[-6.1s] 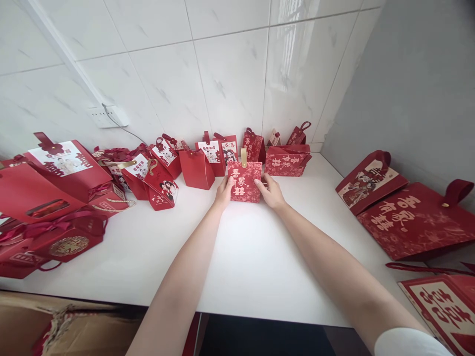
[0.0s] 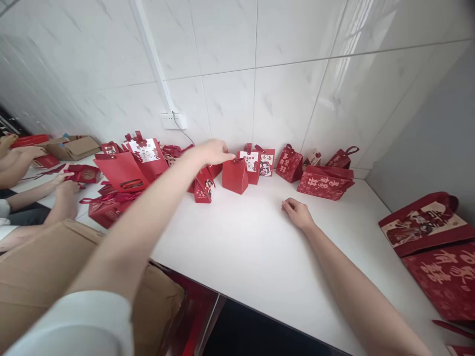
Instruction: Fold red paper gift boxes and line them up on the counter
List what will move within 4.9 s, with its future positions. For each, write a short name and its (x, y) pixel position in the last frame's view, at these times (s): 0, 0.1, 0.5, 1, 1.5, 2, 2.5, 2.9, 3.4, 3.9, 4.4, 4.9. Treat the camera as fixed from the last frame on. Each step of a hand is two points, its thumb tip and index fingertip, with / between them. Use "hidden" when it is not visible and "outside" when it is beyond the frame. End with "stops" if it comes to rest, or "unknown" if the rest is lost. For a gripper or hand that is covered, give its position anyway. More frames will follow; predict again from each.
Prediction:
small plain red gift box with window and strap: (235, 176) (235, 174) (252, 185) (266, 201) (271, 203) (276, 206) (276, 206) (275, 205) (266, 196) (269, 204) (267, 206) (265, 207)
left hand: (234, 149)/(220, 148) (248, 158)/(235, 151) (259, 162)/(250, 170) (274, 167)/(258, 180) (277, 183)/(269, 189) (279, 188)/(274, 191) (276, 187)/(273, 191) (275, 186)/(273, 190) (258, 185)/(258, 179) (266, 188)/(266, 187) (270, 190)/(270, 190) (266, 189)/(264, 192)
right hand: (284, 202)/(283, 208) (284, 201)/(283, 208) (283, 198)/(281, 202) (281, 200)/(276, 198) (293, 192)/(285, 191) (285, 190)/(280, 186) (286, 189)/(280, 190) (286, 189)/(282, 191) (276, 206)/(280, 190) (280, 200)/(280, 192) (280, 202)/(274, 191) (274, 206)/(271, 192)

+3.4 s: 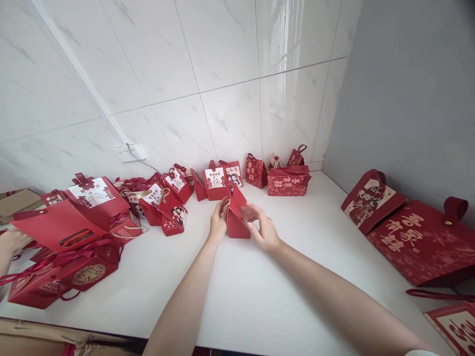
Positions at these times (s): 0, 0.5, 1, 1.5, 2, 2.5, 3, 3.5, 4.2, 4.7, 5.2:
small plain red gift box with window and strap: (237, 215) (240, 223) (240, 226) (238, 228) (237, 228) (237, 228) (240, 228) (247, 230) (249, 228) stops
left hand: (227, 206)/(228, 198) (233, 208)/(234, 205) (237, 209)/(238, 209) (233, 208)/(233, 211) (234, 210)/(235, 210) (234, 210)/(235, 208) (234, 211)/(235, 212) (239, 214)/(238, 214) (245, 214)/(241, 206) (245, 214)/(239, 211) (247, 216)/(247, 211)
right hand: (247, 224)/(247, 206) (250, 217)/(247, 208) (251, 219)/(241, 209) (245, 225)/(238, 211) (244, 225)/(240, 211) (245, 223)/(243, 207) (241, 208)/(241, 209) (243, 209)/(247, 212) (251, 205)/(252, 204) (253, 207)/(249, 211) (246, 203)/(249, 207)

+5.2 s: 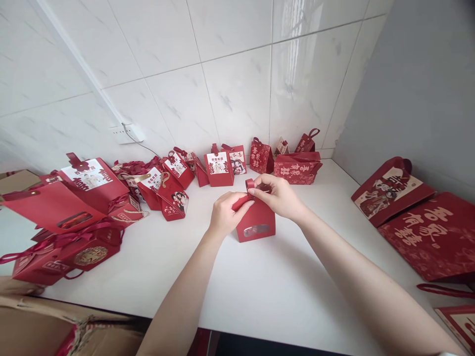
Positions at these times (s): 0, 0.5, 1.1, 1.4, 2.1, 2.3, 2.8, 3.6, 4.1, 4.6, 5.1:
small plain red gift box with window and strap: (255, 219) (255, 218) (251, 213) (241, 213) (246, 217) (246, 217) (246, 218) (246, 216) (247, 216) (246, 195) (249, 194)
left hand: (251, 203)/(250, 198) (251, 201)/(250, 200) (241, 196)/(241, 199) (229, 190)/(229, 192) (238, 195)/(238, 197) (240, 195)/(238, 202) (239, 196)/(241, 200) (240, 198)/(240, 198) (242, 197)/(240, 198) (234, 195)/(232, 195) (240, 198)/(246, 193)
right hand: (250, 190)/(253, 193) (250, 190)/(253, 187) (256, 191)/(253, 191) (241, 205)/(231, 184) (246, 200)/(243, 193) (245, 201)/(247, 194) (247, 196)/(246, 195) (249, 193)/(246, 195) (248, 193)/(248, 196) (256, 193)/(263, 189) (261, 191)/(256, 195)

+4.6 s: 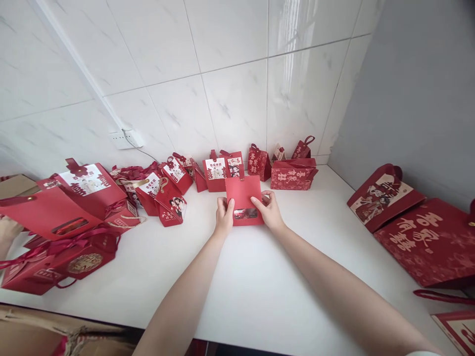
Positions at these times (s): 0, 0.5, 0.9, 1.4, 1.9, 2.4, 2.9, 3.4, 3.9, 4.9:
small plain red gift box with window and strap: (244, 201) (247, 200) (248, 202) (247, 194) (249, 190) (246, 191) (246, 193) (268, 175) (256, 154) hidden
left hand: (233, 200)/(231, 201) (238, 204)/(244, 199) (242, 217)/(242, 205) (236, 204)/(244, 204) (222, 197)/(232, 209) (218, 196)/(228, 193) (233, 205)/(236, 196) (222, 197)/(227, 193) (231, 202)/(233, 198) (233, 204)/(235, 201)
right hand: (254, 199)/(262, 195) (259, 197)/(254, 200) (257, 214)/(254, 207) (261, 198)/(254, 203) (263, 191)/(247, 194) (256, 199)/(249, 199) (260, 197)/(255, 200) (271, 187)/(270, 192) (267, 187)/(267, 203) unknown

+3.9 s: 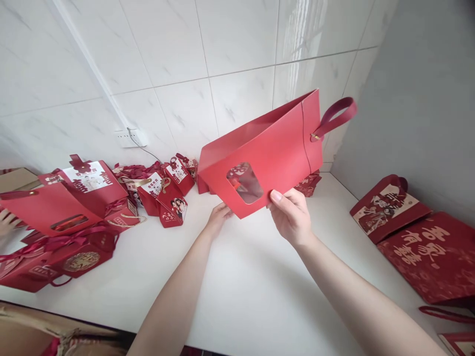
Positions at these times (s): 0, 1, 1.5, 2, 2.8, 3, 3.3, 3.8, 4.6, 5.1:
small plain red gift box with window and strap: (263, 158) hidden hidden (228, 193) (250, 203) (250, 203) (251, 204) (250, 192) (254, 208) (254, 209)
left hand: (233, 205)/(235, 201) (235, 208)/(237, 205) (238, 206)/(238, 198) (229, 200)/(229, 196) (238, 217)/(234, 212) (240, 217)/(238, 215) (242, 223)/(242, 215) (243, 215)/(239, 206) (242, 207)/(238, 218) (243, 208)/(237, 215)

